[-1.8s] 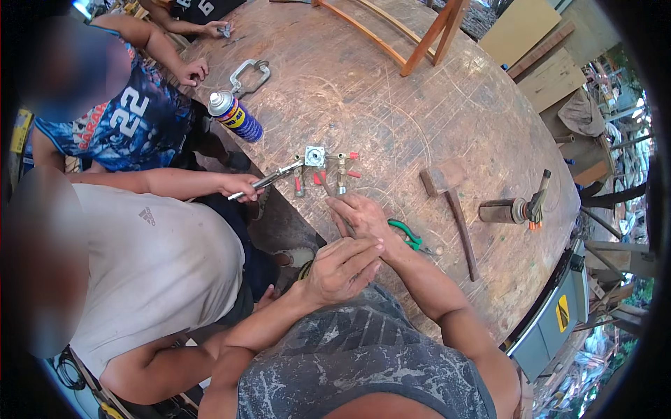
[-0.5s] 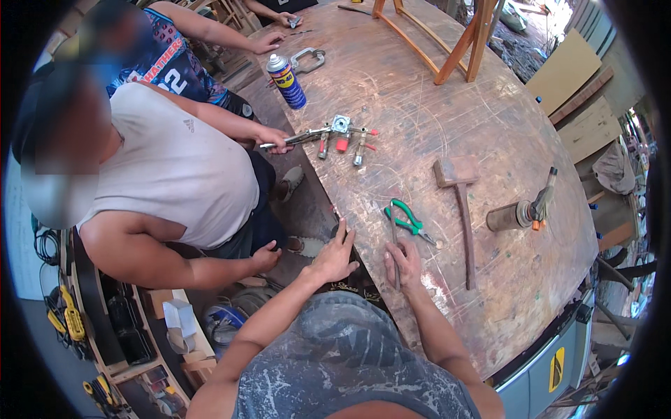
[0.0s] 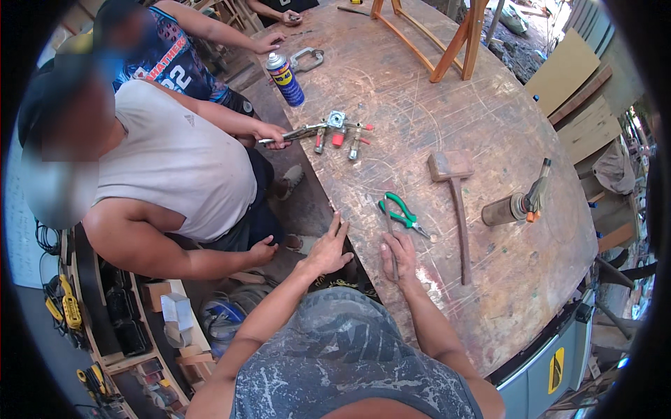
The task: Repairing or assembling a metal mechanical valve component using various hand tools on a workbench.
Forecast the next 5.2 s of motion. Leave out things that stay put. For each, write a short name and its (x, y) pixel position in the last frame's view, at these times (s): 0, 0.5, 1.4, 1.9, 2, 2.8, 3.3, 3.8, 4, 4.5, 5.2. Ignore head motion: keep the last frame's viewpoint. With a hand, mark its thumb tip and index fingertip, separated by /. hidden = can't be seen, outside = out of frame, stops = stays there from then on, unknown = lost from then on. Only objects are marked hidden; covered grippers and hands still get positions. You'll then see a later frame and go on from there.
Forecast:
thin metal rod: (392, 239) (395, 239) (364, 126) (352, 84) (353, 87) (405, 157) stops
green-handled long-nose pliers: (405, 216) (405, 216) (405, 216) (405, 216) (405, 216) (405, 216) (398, 211) (357, 227) (357, 233) (374, 227) (395, 185)
left hand: (351, 257)/(345, 222) (351, 257)/(346, 223) (349, 258)/(345, 226) (348, 259)/(346, 228) (349, 260)/(348, 229) (346, 262)/(346, 230) (349, 257)/(347, 228) (365, 216)/(368, 199) (365, 223)/(368, 210) (382, 222)/(386, 208) (330, 217)/(330, 207)
right hand: (384, 247)/(384, 236) (388, 245)/(389, 234) (360, 122)/(363, 125) (347, 83)/(350, 86) (347, 87)/(350, 89) (416, 179)/(407, 161) (397, 229)/(401, 208) (364, 248)/(361, 228) (364, 254)/(361, 238) (364, 246)/(368, 236) (393, 203)/(395, 180)

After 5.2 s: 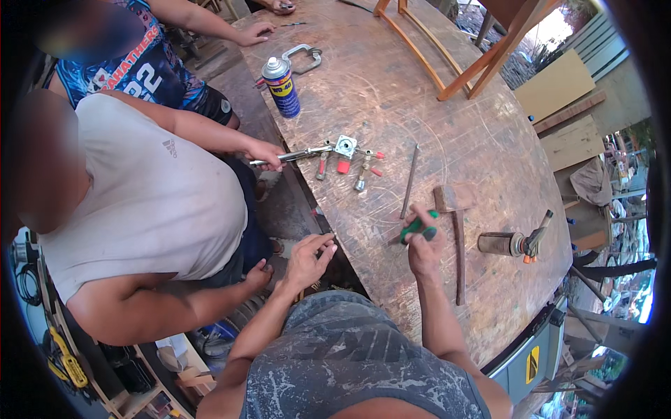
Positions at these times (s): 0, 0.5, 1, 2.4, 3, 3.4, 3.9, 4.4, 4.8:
green-handled long-nose pliers: (415, 228) (391, 141) (396, 213) (368, 158) (336, 272) (359, 251) (373, 184) (368, 157) (363, 147)
left hand: (334, 248)/(333, 236) (336, 240)/(334, 229) (324, 233)/(320, 220) (303, 211)/(298, 199) (331, 267)/(347, 254) (353, 259)/(344, 254) (371, 198)/(372, 196) (359, 187)/(358, 190) (316, 177)/(312, 152)
right hand: (405, 239)/(407, 214) (377, 171)/(371, 146) (388, 233)/(386, 227) (349, 198)/(347, 191) (327, 296)/(319, 286) (364, 280)/(345, 269) (386, 176)/(361, 192) (373, 149)/(352, 165) (379, 141)/(365, 153)

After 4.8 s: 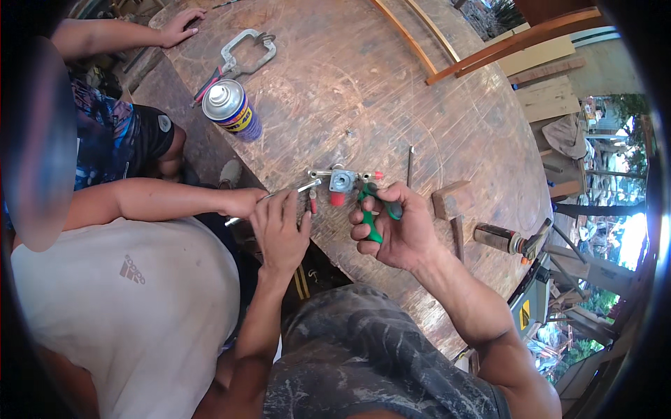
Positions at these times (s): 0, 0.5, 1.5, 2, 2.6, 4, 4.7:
green-handled long-nose pliers: (374, 203) (373, 201) (375, 179) (375, 167) (374, 161) (368, 159) (354, 146)
square metal valve cover: (342, 181) (342, 181) (342, 181) (342, 181) hidden (340, 169) (335, 167)
left hand: (305, 216)/(295, 190) (303, 212)/(294, 181) (297, 198)/(300, 183) (312, 196)/(301, 153) (382, 198)/(357, 106) (368, 167)/(324, 138) (350, 178)/(300, 155)
right hand: (387, 183)/(374, 205) (378, 183)/(375, 205) (361, 168)/(373, 184) (353, 156)/(369, 175) (350, 152)/(360, 161) (337, 174)/(354, 172) (332, 179)/(351, 171)

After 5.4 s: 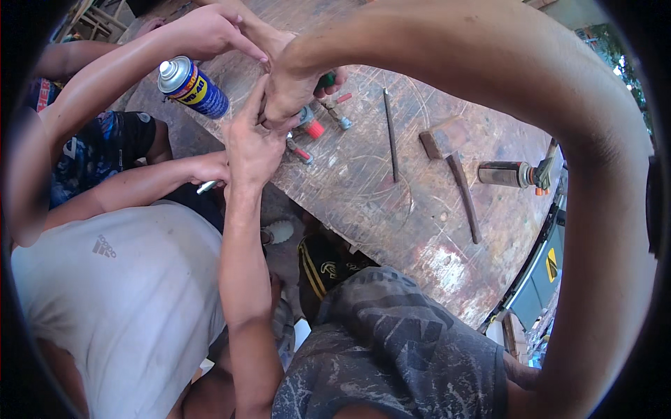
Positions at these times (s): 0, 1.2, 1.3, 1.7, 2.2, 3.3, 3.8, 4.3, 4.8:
green-handled long-nose pliers: (320, 84) (249, 102) (249, 103) (244, 106) (237, 118) hidden hidden hidden hidden
left hand: (295, 117)/(274, 74) (281, 116)/(273, 76) (276, 113)/(263, 76) (273, 101)/(260, 86) (266, 114)/(257, 108) (273, 130)/(256, 114) (270, 134)/(258, 116) (288, 142)/(260, 124) (309, 132)/(273, 125)
right hand: (286, 128)/(311, 116) (245, 112)/(273, 48) (245, 113)/(270, 51) (241, 112)/(228, 75) (245, 133)/(240, 111) (271, 146)/(264, 120) (277, 132)/(263, 117) (273, 144)/(251, 108) (295, 168)/(272, 119)

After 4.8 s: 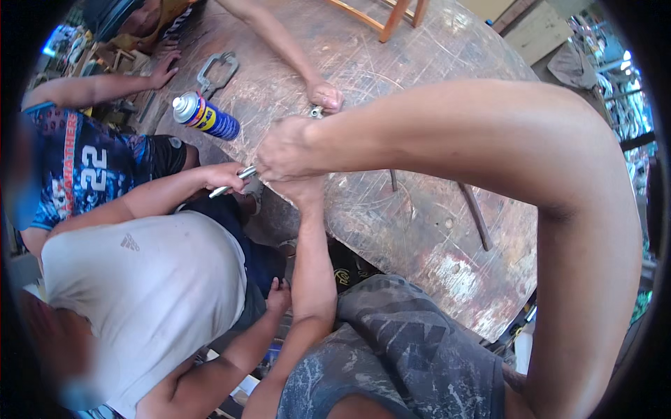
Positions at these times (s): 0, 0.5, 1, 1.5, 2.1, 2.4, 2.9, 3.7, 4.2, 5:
green-handled long-nose pliers: hidden (302, 150) (309, 152) (320, 152) (297, 145) (286, 141) (267, 136) (346, 190) (385, 218) (367, 209)
square metal valve cover: hidden (295, 133) (295, 133) (295, 133) (293, 133) hidden hidden hidden (385, 181) (372, 173)
left hand: (309, 148)/(275, 144) (325, 149)/(292, 150) (324, 158)/(301, 156) (328, 155)/(310, 149) (348, 138)/(322, 137) (306, 162)/(270, 148) (287, 130)/(281, 119) (295, 154)/(272, 136) (390, 242)/(384, 217) (376, 246)/(367, 218)
right hand: (290, 181)/(268, 139) (269, 172)/(322, 170) (296, 178)/(332, 160) (301, 168)/(340, 157) (327, 156)/(335, 134) (293, 138)/(289, 124) (295, 136)/(270, 114) (279, 157)/(272, 143) (410, 265)/(423, 231) (438, 282)/(454, 264)

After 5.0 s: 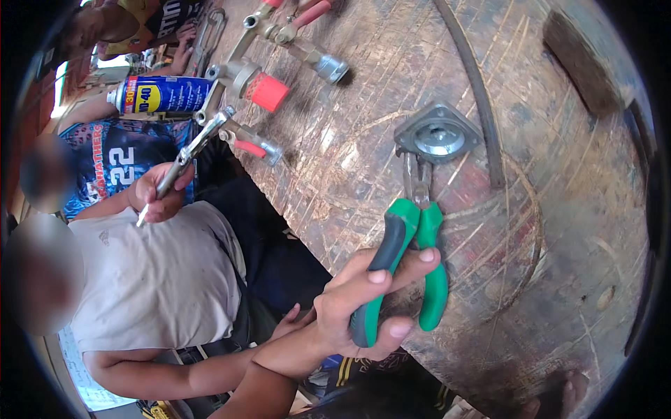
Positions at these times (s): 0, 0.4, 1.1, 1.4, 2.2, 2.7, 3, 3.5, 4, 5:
green-handled long-nose pliers: (411, 236) (421, 239) (465, 252) (461, 263) (433, 246) (350, 280) (332, 374) (372, 294) (441, 264) (559, 333)
square metal valve cover: (438, 134) (414, 141) (453, 161) (449, 171) (435, 163) (347, 115) (371, 111) stops
left hand: (416, 330)/(384, 271) (447, 302)/(455, 291) (464, 325)/(500, 317) (460, 330)/(496, 327) (449, 315)/(453, 308) (365, 345)/(358, 301) (280, 382)/(307, 338) (374, 335)/(382, 285) (408, 416)/(455, 271) (410, 194)/(363, 115)
right hand: (524, 400)/(568, 377) (548, 368)/(575, 351) (546, 363)/(573, 352) (544, 365)/(572, 353) (546, 360)/(570, 348) (535, 349)/(559, 336) (534, 344)/(556, 329) (472, 311)/(481, 254) (472, 293)/(470, 273) (539, 369)/(538, 334)

